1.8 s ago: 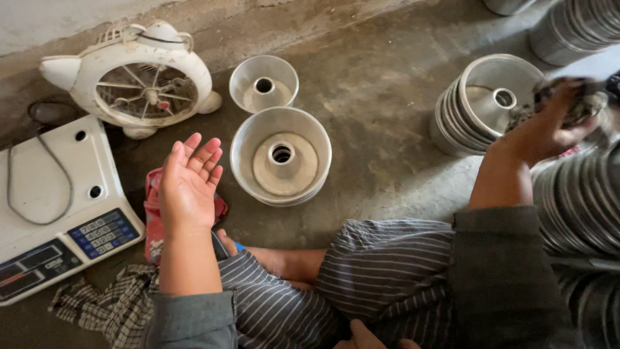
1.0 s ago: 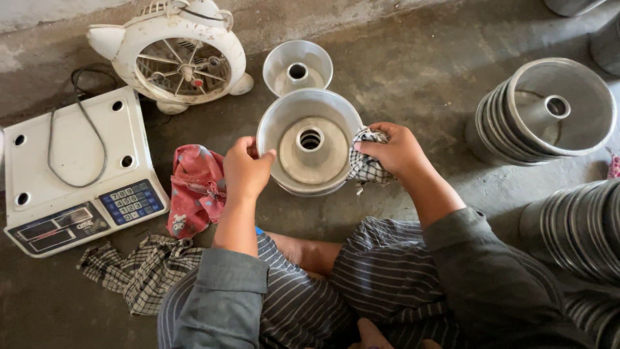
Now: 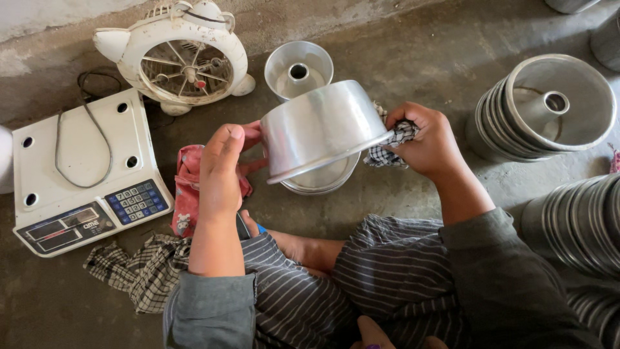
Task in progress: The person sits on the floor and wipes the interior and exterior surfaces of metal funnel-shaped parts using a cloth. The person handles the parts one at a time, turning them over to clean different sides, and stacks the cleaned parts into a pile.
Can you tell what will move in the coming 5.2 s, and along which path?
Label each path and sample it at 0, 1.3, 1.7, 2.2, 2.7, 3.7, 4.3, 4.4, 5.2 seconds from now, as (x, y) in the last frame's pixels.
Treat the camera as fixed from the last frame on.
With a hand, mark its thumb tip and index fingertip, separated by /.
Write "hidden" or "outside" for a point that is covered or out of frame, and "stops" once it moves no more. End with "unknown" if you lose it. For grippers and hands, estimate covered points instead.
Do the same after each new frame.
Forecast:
black-and-white checkered cloth: (390, 143) (384, 150) (381, 141) (306, 147) (458, 140) hidden hidden hidden (387, 113)
aluminium tube cake pan: (325, 131) (324, 141) (318, 146) (321, 140) (389, 152) (385, 174) (385, 169) (391, 163) (296, 142)
left hand: (236, 130)/(253, 137) (270, 137)/(268, 142) (284, 156)/(280, 129) (274, 133)/(295, 128) (361, 205)/(351, 164) (367, 241)/(355, 181) (370, 235)/(357, 180) (368, 218)/(353, 165) (233, 136)/(262, 125)
right hand: (381, 141)/(389, 128) (381, 150)/(382, 133) (371, 138)/(380, 124) (336, 165)/(332, 133) (363, 154)/(353, 129) (375, 161)/(351, 138) (368, 155)/(356, 137) (375, 153)/(366, 135) (399, 133)/(391, 97)

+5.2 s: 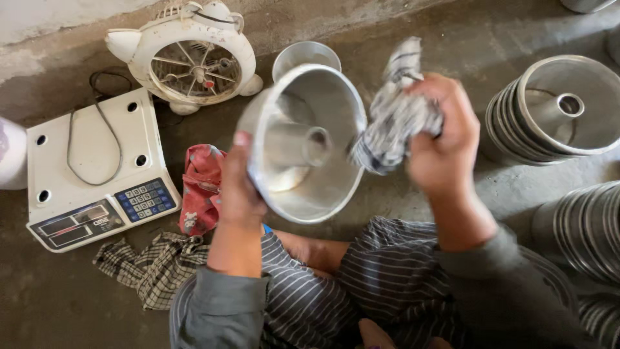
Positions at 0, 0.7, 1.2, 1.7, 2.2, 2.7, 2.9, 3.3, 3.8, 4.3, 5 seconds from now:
black-and-white checkered cloth: (395, 114) (442, 121) (391, 146) (457, 117) (498, 124) (367, 166) (371, 168) (363, 175) (381, 160) (386, 177) (396, 139)
aluminium tube cake pan: (303, 142) (365, 148) (266, 115) (392, 71) (581, 99) (578, 104) stops
aluminium tube cake pan: (302, 142) (302, 142) (302, 142) (302, 142) (302, 142) (314, 146) (317, 148) (318, 135) (330, 110) (355, 136) (297, 128)
left hand: (241, 136)/(269, 126) (356, 193)/(331, 144) (190, 141)/(221, 108) (260, 128)/(281, 121) (252, 134)/(260, 127) (279, 155)/(269, 152) (277, 159)/(268, 155) (279, 152)/(268, 143) (279, 158)/(254, 149) (302, 189)/(281, 164) (243, 131)/(269, 123)
right hand: (407, 135)/(400, 98) (483, 116)/(368, 96) (389, 127)/(384, 126) (443, 111)/(450, 105) (535, 103)/(522, 101) (359, 150)/(363, 146) (362, 152)/(367, 148) (361, 157)/(361, 154) (373, 137)/(374, 131) (381, 145)/(383, 129) (409, 107)/(404, 115)

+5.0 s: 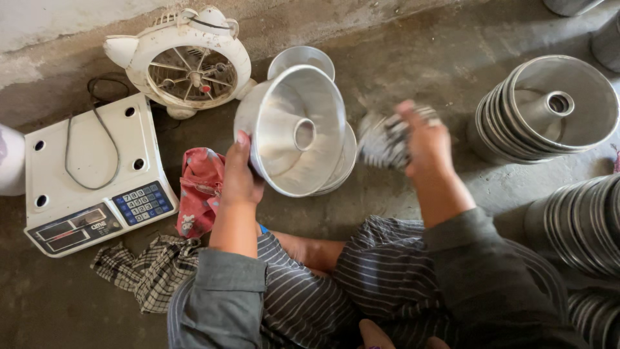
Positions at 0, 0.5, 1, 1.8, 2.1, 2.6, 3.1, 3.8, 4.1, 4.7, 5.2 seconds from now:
black-and-white checkered cloth: (389, 140) (342, 151) (358, 213) (357, 216) (357, 218) (345, 208) (332, 197) (378, 136) (374, 178) (395, 140) (459, 124)
aluminium tube cake pan: (292, 130) (328, 158) (332, 154) (347, 165) (339, 154) (343, 161) (285, 116) (326, 146) (327, 127) (299, 129) (508, 50)
left hand: (239, 134)/(265, 126) (303, 158)/(306, 147) (299, 168)/(313, 154) (337, 221)/(333, 174) (322, 173)/(329, 155) (330, 190)/(335, 159) (242, 171)/(255, 129) (321, 202)/(314, 160) (319, 192)/(316, 158) (222, 142)/(252, 117) (228, 129)/(270, 123)
right hand: (402, 108)/(397, 117) (306, 185)/(301, 153) (341, 158)/(338, 141) (354, 143)/(342, 128) (337, 183)/(335, 155) (340, 160)/(336, 141) (345, 180)/(333, 159) (374, 155)/(338, 141) (359, 172)/(334, 150) (376, 131)/(375, 118) (491, 102)/(487, 105)

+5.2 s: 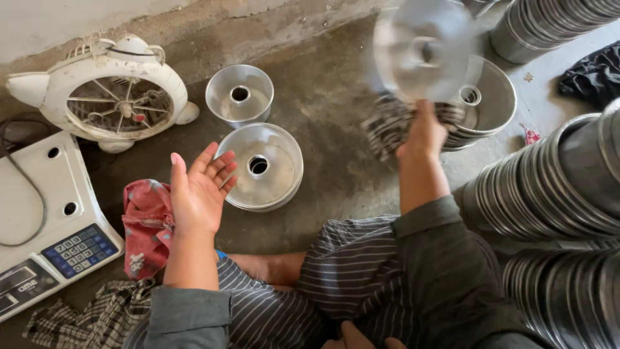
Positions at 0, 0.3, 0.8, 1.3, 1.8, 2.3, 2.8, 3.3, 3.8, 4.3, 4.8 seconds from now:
black-and-white checkered cloth: (399, 122) (439, 118) (341, 151) (320, 168) (324, 166) (330, 147) (373, 124) (368, 116) (252, 176) hidden hidden
aluminium tube cake pan: (424, 52) (496, 77) (481, 88) stops
aluminium tube cake pan: (259, 166) (259, 166) (259, 166) (261, 164) (268, 162) (264, 147) (290, 156) (286, 153) (262, 146) (315, 180) (303, 173)
left hand: (172, 157)/(218, 144) (167, 156)/(211, 144) (231, 178)/(214, 175) (230, 182)/(220, 175) (233, 176)/(225, 172) (246, 191)/(206, 131) (295, 207)/(259, 136) (295, 205)/(254, 136) (221, 167)/(224, 143) (335, 235)/(305, 166) (300, 205)/(291, 179)
right hand: (422, 99)/(420, 102) (469, 98)/(462, 99) (330, 143)/(331, 137) (307, 165)/(317, 161) (317, 161)/(325, 157) (316, 141)/(318, 131) (380, 94)/(382, 97) (418, 91)/(390, 90) (275, 176)/(267, 145) (308, 147)/(295, 130) (286, 172)/(281, 150)

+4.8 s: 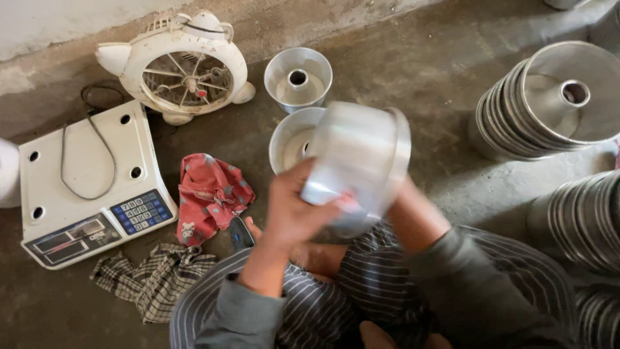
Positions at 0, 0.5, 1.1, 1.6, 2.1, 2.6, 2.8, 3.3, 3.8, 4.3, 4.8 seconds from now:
black-and-white checkered cloth: hidden hidden hidden (345, 135) (297, 186) (292, 206) (309, 195) (539, 67) (508, 78) (366, 156) (379, 147)
aluminium tube cake pan: (357, 167) (334, 165) (359, 166) (279, 132) (290, 146) (297, 141) (291, 139) outside (578, 91) stops
aluminium tube cake pan: (292, 142) (292, 142) (292, 142) (292, 142) (292, 142) (292, 142) (292, 142) (292, 142) (292, 142) (316, 151) (323, 125)
left hand: (348, 198)/(340, 170) (332, 181)/(329, 165) (355, 198)/(341, 173) (217, 153)/(248, 129) (259, 162)/(268, 159) (243, 151)/(273, 141) (228, 136)/(256, 129) (261, 141)/(267, 139) (268, 144)/(259, 141) (281, 162)/(271, 156) (290, 152)/(275, 137)
right hand: (336, 163)/(332, 139) (336, 160)/(328, 144) (360, 127)/(340, 124) (358, 141)/(346, 124) (307, 201)/(288, 185) (295, 236)/(283, 194) (312, 210)/(308, 183) (609, 53)/(585, 49) (519, 57)/(512, 60) (353, 154)/(365, 150) (368, 142)/(369, 137)

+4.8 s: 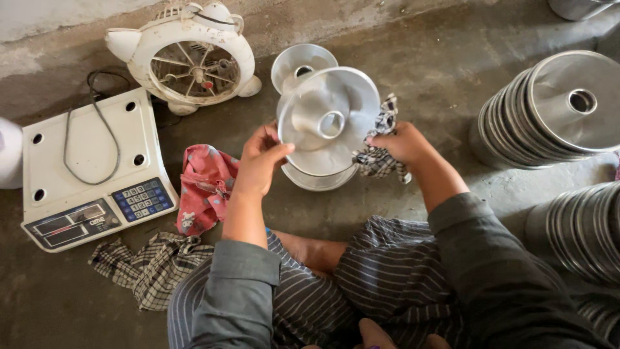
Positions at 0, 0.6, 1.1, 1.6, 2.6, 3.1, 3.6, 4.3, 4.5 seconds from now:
black-and-white checkered cloth: (381, 147) (446, 118) (433, 104) (397, 108) (322, 165) (341, 144) (399, 103) (325, 178) (374, 172)
aluminium tube cake pan: (328, 121) (362, 148) (347, 144) (326, 127) (336, 141) (340, 141) (354, 144) (326, 157) (344, 152)
left hand: (293, 148)/(279, 132) (336, 197)/(326, 123) (337, 198)/(309, 125) (296, 133)/(299, 122) (311, 140)/(321, 135) (316, 148)/(326, 145) (340, 176)/(339, 149) (316, 154)/(307, 149) (323, 166)/(307, 141)
right hand: (370, 142)/(371, 137) (451, 88)/(447, 95) (438, 111)/(449, 86) (404, 130)/(411, 96) (329, 163)/(328, 138) (333, 157)/(331, 136) (348, 145)/(343, 132) (314, 173)/(316, 144) (353, 144)/(340, 138)

